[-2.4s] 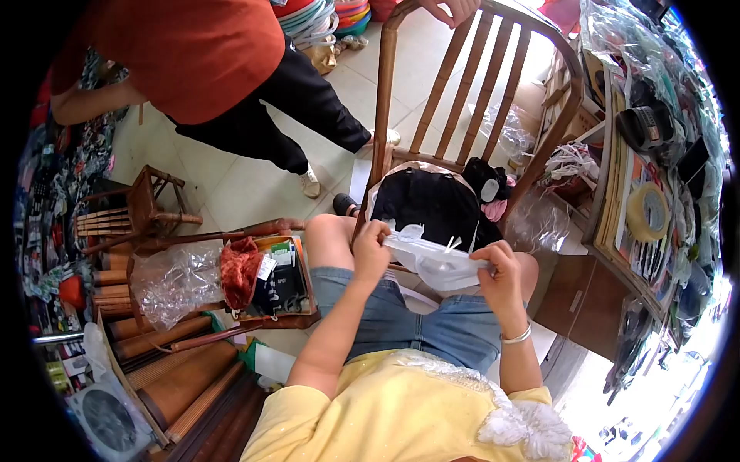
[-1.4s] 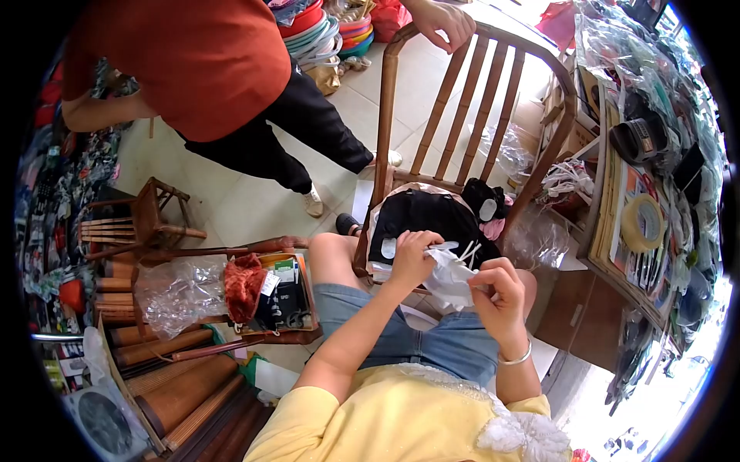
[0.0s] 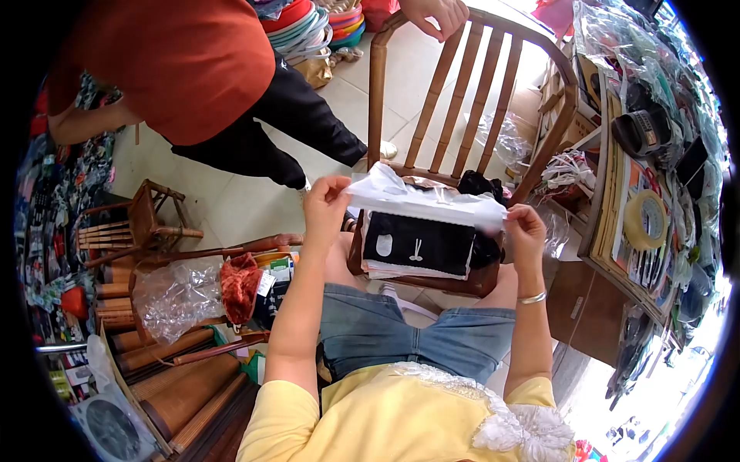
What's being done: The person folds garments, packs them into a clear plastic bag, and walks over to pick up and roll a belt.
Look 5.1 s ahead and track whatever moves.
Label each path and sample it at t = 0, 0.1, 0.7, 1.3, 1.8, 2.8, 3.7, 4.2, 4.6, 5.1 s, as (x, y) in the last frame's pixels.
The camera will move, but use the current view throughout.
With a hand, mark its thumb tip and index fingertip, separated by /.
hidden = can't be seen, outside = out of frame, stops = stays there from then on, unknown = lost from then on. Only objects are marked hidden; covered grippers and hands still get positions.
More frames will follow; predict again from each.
white underwear: (422, 201) (422, 198) (422, 226) (435, 227) (420, 238) stops
black underwear with white bow: (486, 249) (486, 249) (486, 249) (489, 246) (510, 278) (449, 273) (425, 295) (425, 285) (437, 290) (410, 281)
left hand: (350, 196)/(350, 189) (350, 216)/(352, 208) (358, 262)/(362, 257) (360, 268)/(365, 262) (412, 268)/(415, 253) (391, 247)/(396, 233) (420, 263)/(431, 247) (405, 265)/(413, 232) (404, 262)/(401, 253) (393, 237)/(407, 239)
right hand: (504, 220)/(508, 217) (489, 229)/(491, 229) (466, 267)/(466, 264) (486, 253)/(493, 242) (526, 233)/(519, 232) (511, 237)/(502, 237) (415, 301)/(424, 268) (437, 287)/(444, 284) (463, 262)/(471, 270) (464, 259)/(464, 238)

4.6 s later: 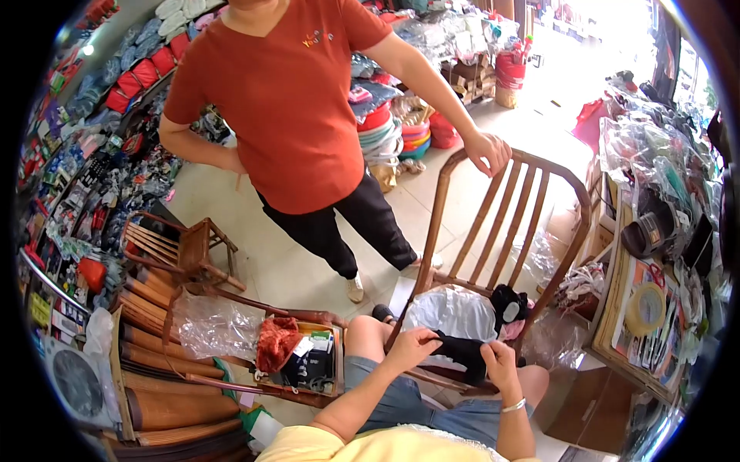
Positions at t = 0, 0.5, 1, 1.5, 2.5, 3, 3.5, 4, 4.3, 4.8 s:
black underwear with white bow: (461, 353) (445, 339) (433, 326) (425, 331) (410, 365) (424, 362) (431, 336) (451, 316) (462, 285) (451, 320)
left hand: (437, 342)/(436, 336) (435, 318)/(445, 320) (416, 313)/(431, 305) (396, 316)/(414, 309) (420, 373)/(439, 368) (375, 367)/(377, 358) (390, 322)/(393, 310) (402, 294)/(414, 282) (399, 295)/(410, 277) (388, 353)/(398, 340)
right hand: (484, 346)/(488, 354) (484, 338)/(486, 323) (447, 356)/(451, 344) (452, 337)/(445, 334) (427, 376)/(418, 352) (466, 405)/(481, 394) (469, 397)/(476, 392) (501, 339)/(503, 328) (509, 328)/(510, 315) (472, 375)/(475, 362)

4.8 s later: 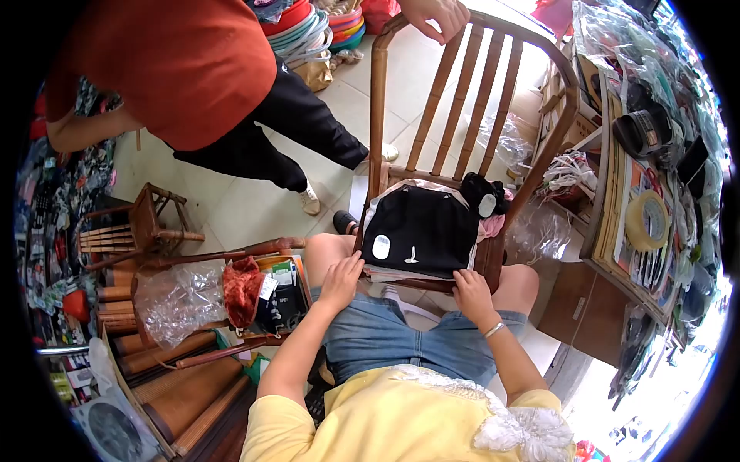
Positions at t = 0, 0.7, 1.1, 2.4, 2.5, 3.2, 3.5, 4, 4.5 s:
black underwear with white bow: (473, 185) (477, 188) (485, 192) (396, 282) (403, 287) (417, 275) (432, 268) (440, 294) (447, 276)
left hand: (354, 278)/(361, 261) (366, 290)/(375, 278) (371, 282)/(380, 272) (380, 255)/(409, 245) (368, 257)/(405, 250) (380, 273)/(391, 268) (430, 293)/(417, 263) (422, 285)/(424, 269) (369, 259)/(372, 252)
right hand: (455, 289)/(456, 272) (475, 208)/(477, 198) (509, 210)/(502, 196) (436, 287)/(438, 275) (455, 268)/(453, 267) (464, 271)/(460, 246) (449, 273)/(444, 259) (470, 293)/(465, 281) (519, 281)/(516, 271)

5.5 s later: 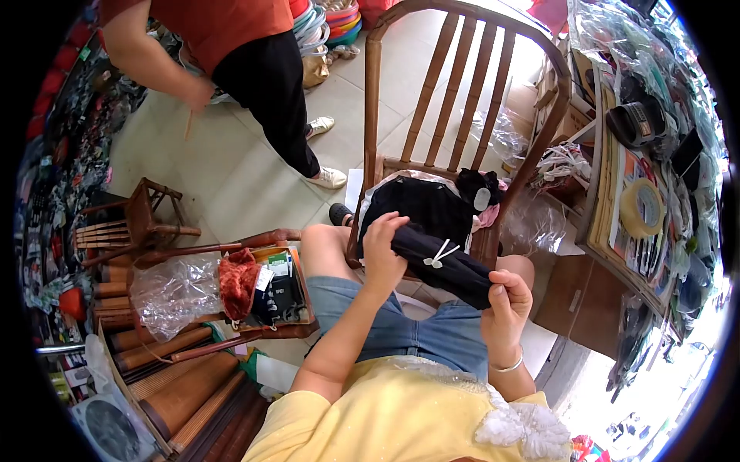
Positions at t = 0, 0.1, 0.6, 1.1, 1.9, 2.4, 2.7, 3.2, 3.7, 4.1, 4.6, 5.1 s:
black underwear with white bow: (442, 264) (440, 259) (384, 395) (410, 422) (425, 431) outside (430, 268) (423, 167) (425, 203) (421, 204) (420, 182) (422, 170)
left hand: (403, 243)/(404, 220) (393, 247)/(393, 225) (375, 243)/(370, 240) (361, 251)/(362, 246) (374, 291)/(374, 279) (352, 266)/(353, 259) (358, 202)/(366, 196) (357, 224)/(354, 221) (371, 250)/(371, 241) (386, 246)/(384, 244) (357, 232)/(354, 229) (351, 169)/(356, 160)
right hand: (492, 284)/(490, 274) (494, 282)/(493, 273) (511, 268)/(507, 255) (473, 279)/(482, 266) (482, 278)/(485, 275) (497, 275)/(498, 277) (500, 218)/(496, 220) (474, 240)/(473, 233) (458, 255)/(456, 248) (457, 256)/(460, 247) (482, 246)/(485, 243) (508, 201)/(512, 198)

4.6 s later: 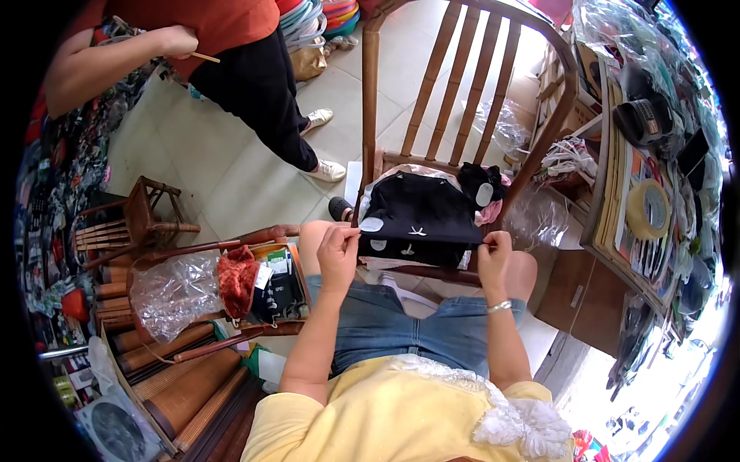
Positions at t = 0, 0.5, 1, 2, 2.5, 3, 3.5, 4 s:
black underwear with white bow: (421, 213) (424, 207) (416, 214) (397, 238) stops
black underwear with white bow: (481, 185) (481, 185) (481, 185) (481, 185) (453, 229) (432, 261) (409, 264) (426, 262)
left hand: (356, 232)/(352, 230) (348, 168)/(354, 158) (357, 243)/(363, 238) (355, 266)/(360, 259) (445, 259)/(426, 202) (413, 253)/(417, 239) (383, 249)/(390, 237) (366, 255)/(364, 245)
right hand: (485, 245)/(488, 242) (513, 200)/(517, 197) (469, 260)/(469, 258) (494, 201)/(493, 190) (507, 243)/(494, 226) (470, 262)/(477, 214) (452, 267)/(452, 264) (500, 249)/(499, 238)

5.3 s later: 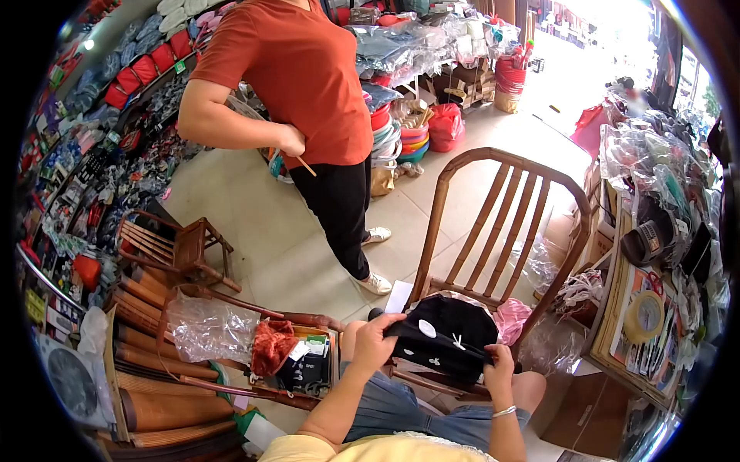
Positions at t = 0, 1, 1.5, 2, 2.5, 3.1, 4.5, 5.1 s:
black underwear with white bow: (439, 345) (440, 357) (445, 369) (466, 304) (448, 330) (449, 332) (436, 320) (436, 320)
pink underwear: (511, 320) (511, 320) (511, 320) (511, 320) (511, 320) (511, 320) (486, 331) (437, 348)
left hand: (400, 331)/(403, 317) (389, 360)/(396, 352) (391, 356)/(393, 353) (413, 287)/(421, 276) (396, 340)/(402, 331) (394, 347)/(403, 341) (451, 354)/(454, 340) (435, 351)/(442, 352)
right hand: (488, 360)/(488, 350) (498, 371)/(499, 363) (509, 376)/(506, 363) (524, 319)/(522, 313) (480, 369)/(483, 365) (484, 370)/(489, 370) (534, 337)/(523, 319) (444, 364)/(451, 343)

